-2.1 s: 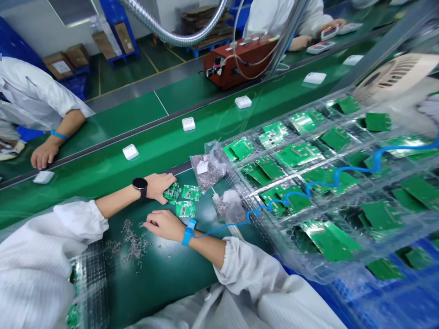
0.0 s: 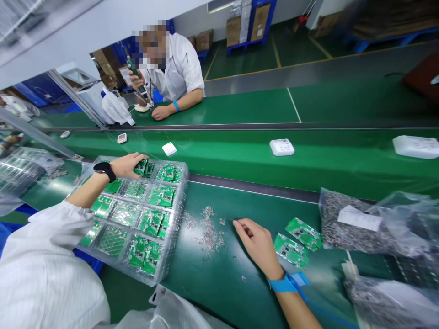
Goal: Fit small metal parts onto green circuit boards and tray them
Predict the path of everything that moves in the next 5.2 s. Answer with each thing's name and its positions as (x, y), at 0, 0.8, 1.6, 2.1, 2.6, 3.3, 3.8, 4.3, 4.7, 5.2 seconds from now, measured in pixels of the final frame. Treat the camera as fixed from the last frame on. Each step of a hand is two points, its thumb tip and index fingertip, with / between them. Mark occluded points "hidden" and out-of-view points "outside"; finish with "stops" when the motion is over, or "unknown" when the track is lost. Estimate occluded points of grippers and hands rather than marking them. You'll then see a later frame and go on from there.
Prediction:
small bunch of green circuit boards: (143, 168) (132, 187) (127, 212) hidden hidden hidden hidden hidden hidden hidden
green circuit board: (304, 234) (304, 234) (304, 234) (304, 234) (298, 226) (293, 246) (279, 222) (272, 222) (261, 201) (140, 244)
green circuit board: (291, 250) (291, 250) (291, 250) (291, 250) (291, 250) (295, 252) (279, 227) (274, 227) (262, 205) (141, 247)
left hand: (142, 173)/(148, 157) (132, 198)/(137, 174) (136, 225)/(143, 193) (260, 227)/(269, 215) (290, 229)/(298, 216) (284, 250)/(309, 247) (274, 233)/(287, 221) (265, 228)/(282, 219) (249, 212)/(268, 194) (142, 252)/(139, 229)
right hand: (234, 222)/(236, 231) (233, 225)/(236, 234) (236, 226)/(237, 235) (233, 221)/(230, 221) (231, 218)/(233, 227) (219, 226)/(215, 211) (219, 228)/(217, 226) (218, 232)/(215, 230) (225, 237)/(225, 244) (221, 221)/(225, 228)

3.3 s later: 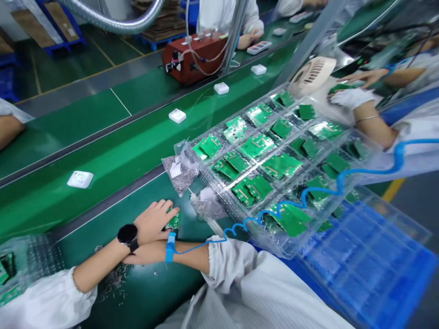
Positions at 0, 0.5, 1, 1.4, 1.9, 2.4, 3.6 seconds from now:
green circuit board: (174, 219) (158, 212) (157, 214) (127, 216) outside outside outside
green circuit board: (174, 224) (158, 217) (158, 218) (127, 221) outside outside outside
left hand: (170, 228)/(179, 212) (160, 223)/(159, 207) (155, 224)/(159, 207) (127, 232)/(126, 207) outside outside outside
right hand: (123, 260)/(113, 250) (119, 266)/(122, 263) (121, 271)/(122, 269) (126, 271)/(135, 272) (112, 263)/(131, 255) (115, 268)/(132, 260) (115, 266)/(133, 262)

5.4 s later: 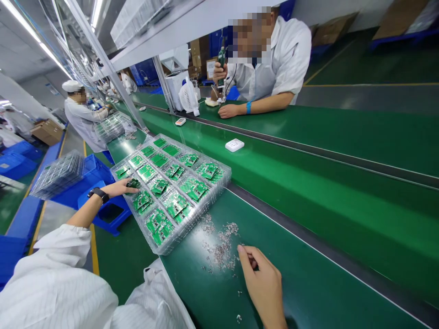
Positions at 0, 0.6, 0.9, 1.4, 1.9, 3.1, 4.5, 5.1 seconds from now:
stack of green circuit boards: (134, 184) (146, 168) (147, 167) (145, 165) (147, 168) (144, 163) (161, 157) (161, 158)
left hand: (141, 190)/(139, 186) (153, 171)/(149, 165) (149, 177)/(150, 163) (147, 172)/(148, 161) (151, 170)/(147, 165) (150, 170)/(147, 163) (164, 160)/(158, 156) (162, 161)/(160, 155)

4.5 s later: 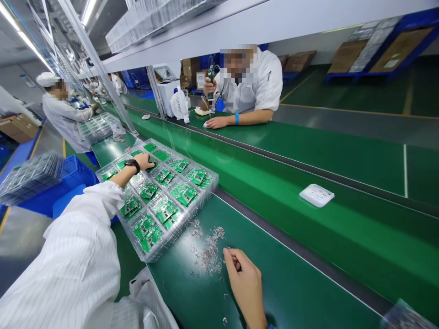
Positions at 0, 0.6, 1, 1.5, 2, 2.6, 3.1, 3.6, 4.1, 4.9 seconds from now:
stack of green circuit boards: (152, 162) (151, 163) (153, 162) (149, 161) (152, 161) (163, 153) (166, 151) (165, 152) (166, 150) (169, 152)
left hand: (154, 164)/(149, 160) (152, 165)/(150, 159) (154, 163)/(153, 157) (156, 165)/(155, 159) (157, 166)/(155, 159) (166, 158)/(164, 151) (169, 157)/(168, 146) (165, 156)/(165, 144) (167, 156)/(166, 144) (169, 159)/(171, 147)

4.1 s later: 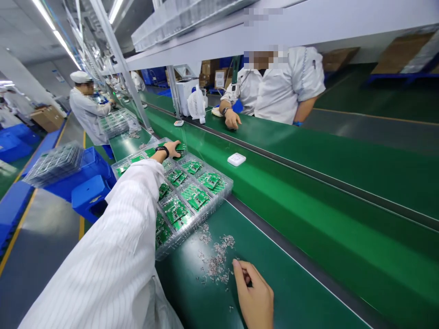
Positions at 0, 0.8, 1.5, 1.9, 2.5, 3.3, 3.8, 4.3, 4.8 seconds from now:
stack of green circuit boards: (180, 149) (182, 151) (183, 149) (182, 143) (266, 275) (264, 276) (264, 279) (263, 278) (269, 278)
left hand: (180, 156)/(180, 143) (182, 159)/(185, 147) (181, 157)/(184, 145) (184, 149)/(184, 138) (288, 294)/(280, 254) (283, 287)/(282, 266) (284, 281)/(281, 276) (283, 275)/(268, 272) (268, 252)/(276, 258)
right hand: (234, 262)/(233, 273) (234, 261)/(233, 273) (234, 261)/(231, 273) (235, 261)/(232, 273) (239, 267)/(290, 280) (243, 267)/(283, 258) (244, 267)/(279, 256) (244, 268)/(281, 258) (247, 267)/(285, 259)

